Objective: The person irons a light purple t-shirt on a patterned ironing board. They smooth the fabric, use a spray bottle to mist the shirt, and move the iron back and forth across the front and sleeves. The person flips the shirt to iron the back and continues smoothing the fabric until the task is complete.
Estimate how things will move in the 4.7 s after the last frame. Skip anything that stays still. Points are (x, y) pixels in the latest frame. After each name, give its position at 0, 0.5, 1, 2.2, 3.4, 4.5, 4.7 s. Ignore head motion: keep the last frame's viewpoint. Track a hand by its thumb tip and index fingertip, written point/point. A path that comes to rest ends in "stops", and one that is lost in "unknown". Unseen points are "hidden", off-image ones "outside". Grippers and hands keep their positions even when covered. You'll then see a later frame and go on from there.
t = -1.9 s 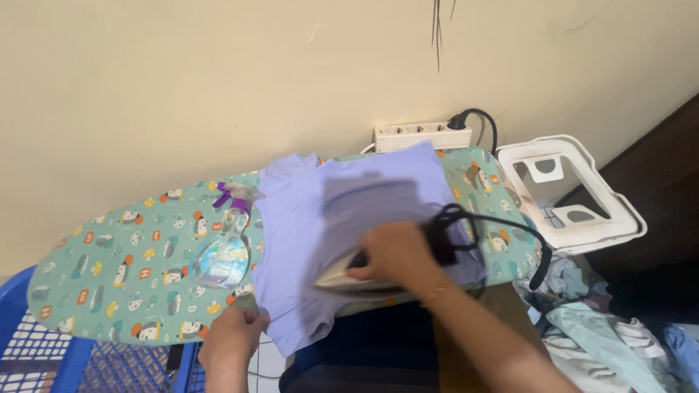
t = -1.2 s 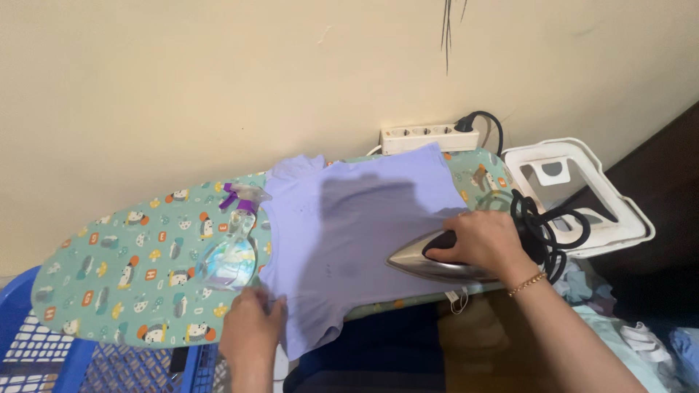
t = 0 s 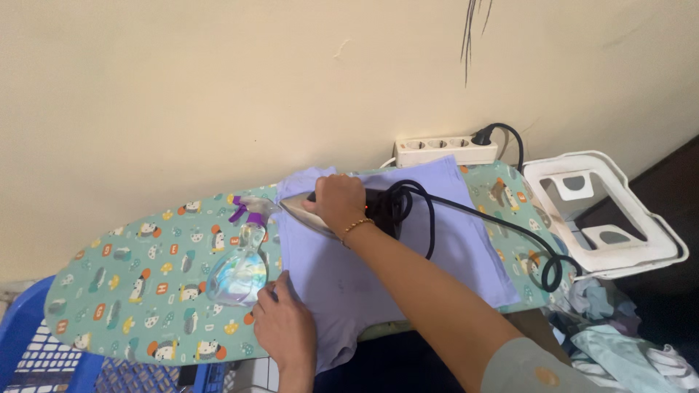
black and silver clothes iron: (341, 213) (384, 244) (430, 223) (474, 291) (371, 225) (412, 266) (421, 205)
left hand: (288, 296)/(281, 273) (288, 300)/(281, 276) (289, 299)/(281, 275) (303, 269)/(285, 250) (287, 268)/(272, 256) (283, 270)/(272, 261) (282, 270)/(271, 261)
right hand: (304, 204)/(326, 198) (349, 244)/(374, 231) (397, 223)/(421, 206) (438, 295)/(459, 270) (334, 229)/(359, 214) (374, 270)/(399, 251) (387, 199)/(415, 187)

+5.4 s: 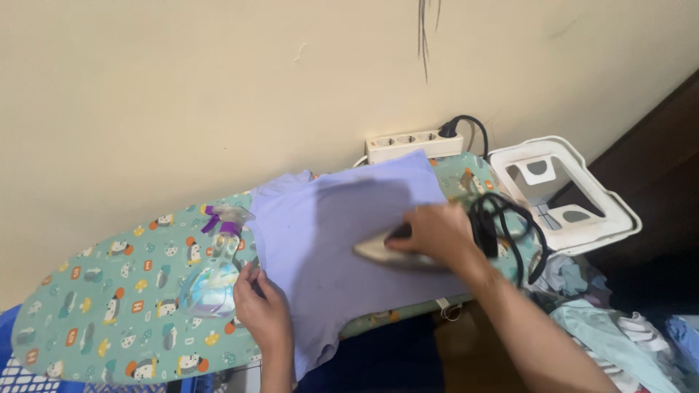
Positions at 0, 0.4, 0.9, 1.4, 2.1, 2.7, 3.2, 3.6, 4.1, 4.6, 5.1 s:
black and silver clothes iron: (424, 243) (436, 226) (422, 248) (338, 229) (320, 221) (363, 276) (381, 234) (453, 255) (492, 208) (506, 216) (506, 216)
light purple t-shirt: (352, 247) (352, 247) (352, 247) (352, 247) (352, 247) (352, 247) (352, 247) (352, 247) (352, 247) (365, 254) (376, 290)
left hand: (261, 274)/(250, 266) (263, 277)/(253, 267) (261, 276)/(255, 269) (255, 273)/(249, 269) (256, 274)/(248, 269) (255, 274)/(247, 270) (257, 274)/(249, 269) (302, 279)/(295, 261) (348, 315)/(337, 282) (332, 327)/(340, 312) (346, 381)/(353, 375)
right hand: (388, 247)/(413, 231) (401, 231)/(419, 208) (381, 247)/(407, 233) (303, 230)/(326, 215) (284, 220)/(307, 210) (328, 286)/(353, 266) (349, 236)/(373, 221) (410, 252)/(437, 240) (453, 178)/(491, 161) (468, 310)/(454, 288) (503, 330)/(485, 324)

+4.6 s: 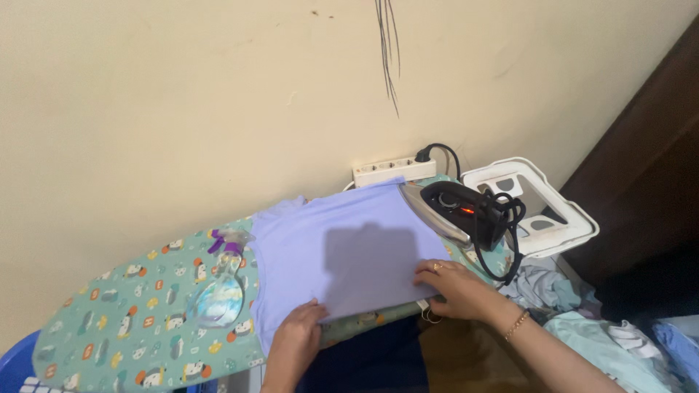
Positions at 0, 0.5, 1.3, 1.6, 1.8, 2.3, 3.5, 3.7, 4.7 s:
black and silver clothes iron: (454, 212) (454, 212) (436, 218) (380, 238) (340, 241) (333, 246) (281, 263) (275, 260) (272, 239)
light purple t-shirt: (345, 260) (354, 291) (348, 304) stops
left hand: (315, 324)/(322, 310) (326, 370)/(333, 365) (245, 296)/(236, 293) (231, 296)/(228, 300) (229, 298)/(224, 297) (232, 301)/(225, 302) (224, 310)/(211, 311) (222, 310)/(208, 310) (222, 310)/(205, 311)
right hand: (433, 302)/(420, 283) (463, 317)/(448, 313) (406, 204)/(435, 201) (355, 241)/(376, 230) (314, 243)/(336, 232) (307, 250)/(328, 237) (247, 265)/(271, 258) (243, 254)/(264, 248) (246, 240)/(267, 232)

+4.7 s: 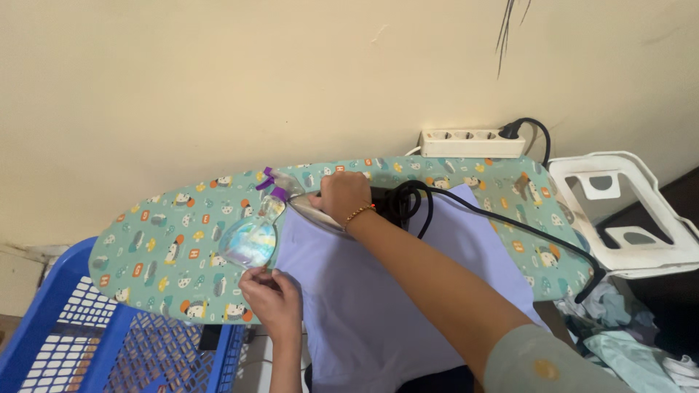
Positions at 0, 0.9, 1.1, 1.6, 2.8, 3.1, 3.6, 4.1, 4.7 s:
black and silver clothes iron: (346, 210) (349, 246) (342, 235) (358, 249) (581, 234) (604, 233) stops
light purple t-shirt: (402, 290) (402, 290) (402, 290) (402, 290) (410, 293) (407, 294) (397, 254) (383, 128) (419, 211)
left hand: (276, 271)/(259, 268) (275, 276)/(258, 272) (276, 276)/(262, 276) (275, 277)/(252, 273) (310, 268)/(276, 256) (322, 252)/(287, 252) (303, 197)/(279, 171) (258, 136)/(219, 118) (329, 271)/(312, 243)
right hand: (310, 201)/(332, 196) (315, 253)/(342, 238) (303, 237)/(331, 226) (319, 254)/(344, 238) (521, 202)/(561, 208) (515, 201)/(526, 181) (466, 177)/(464, 162) (608, 95)/(617, 94) (551, 238)/(543, 222)

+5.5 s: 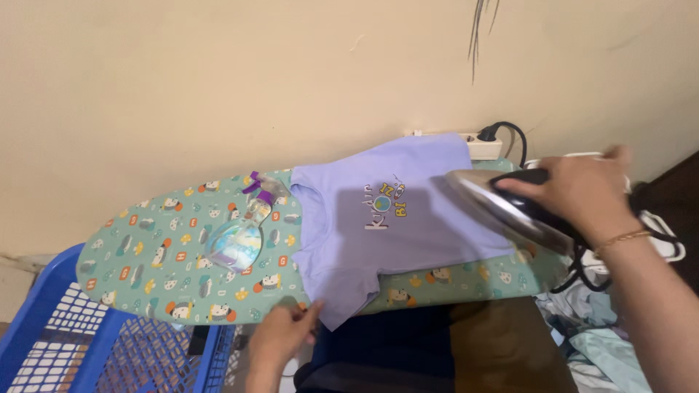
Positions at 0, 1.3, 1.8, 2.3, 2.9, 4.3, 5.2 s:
black and silver clothes iron: (535, 210) (361, 270) (428, 255) (430, 258) (396, 266) (359, 254) (357, 269)
clear spray bottle with purple trigger: (241, 231) (239, 230) (260, 272) (307, 367) (258, 331) (242, 243) (242, 243)
left hand: (318, 308)/(309, 334) (279, 212)/(244, 194) (263, 235)/(247, 207) (315, 352)/(314, 323) (265, 296)/(249, 273) (282, 252)/(285, 255) (281, 251)/(277, 240)
right hand: (503, 191)/(549, 195) (332, 285)/(351, 263) (395, 258)/(413, 243) (392, 257)/(414, 242) (365, 275)/(386, 253) (327, 264)/(346, 242) (329, 282)/(346, 258)

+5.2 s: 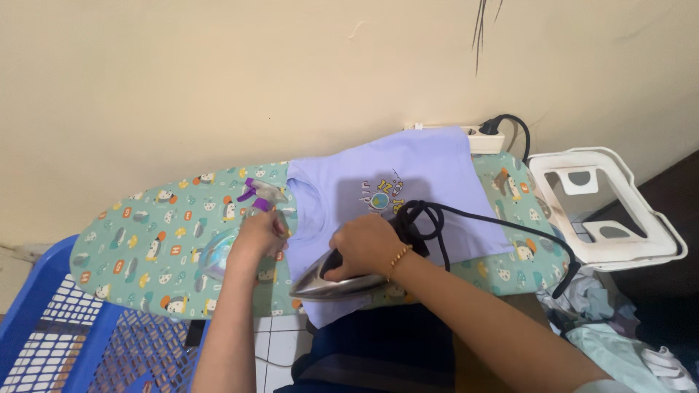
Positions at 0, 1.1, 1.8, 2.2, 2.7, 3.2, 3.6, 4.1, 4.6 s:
black and silver clothes iron: (358, 267) (398, 264) (349, 275) (345, 274) (340, 279) (346, 277) (402, 253) (492, 237) (487, 234)
left hand: (282, 244)/(277, 233) (286, 245)/(284, 234) (303, 219)/(295, 208) (380, 214)/(369, 219) (370, 217)/(358, 223) (384, 232)/(349, 183) (395, 238)/(353, 198) (372, 263)/(334, 235) (386, 286)/(379, 275)
right hand: (329, 278)/(347, 254) (374, 278)/(387, 251) (323, 289)/(342, 261) (313, 284)/(330, 245) (308, 277)/(314, 242) (318, 269)/(316, 243) (368, 255)/(388, 243) (452, 235)/(485, 221) (449, 232)/(485, 221)

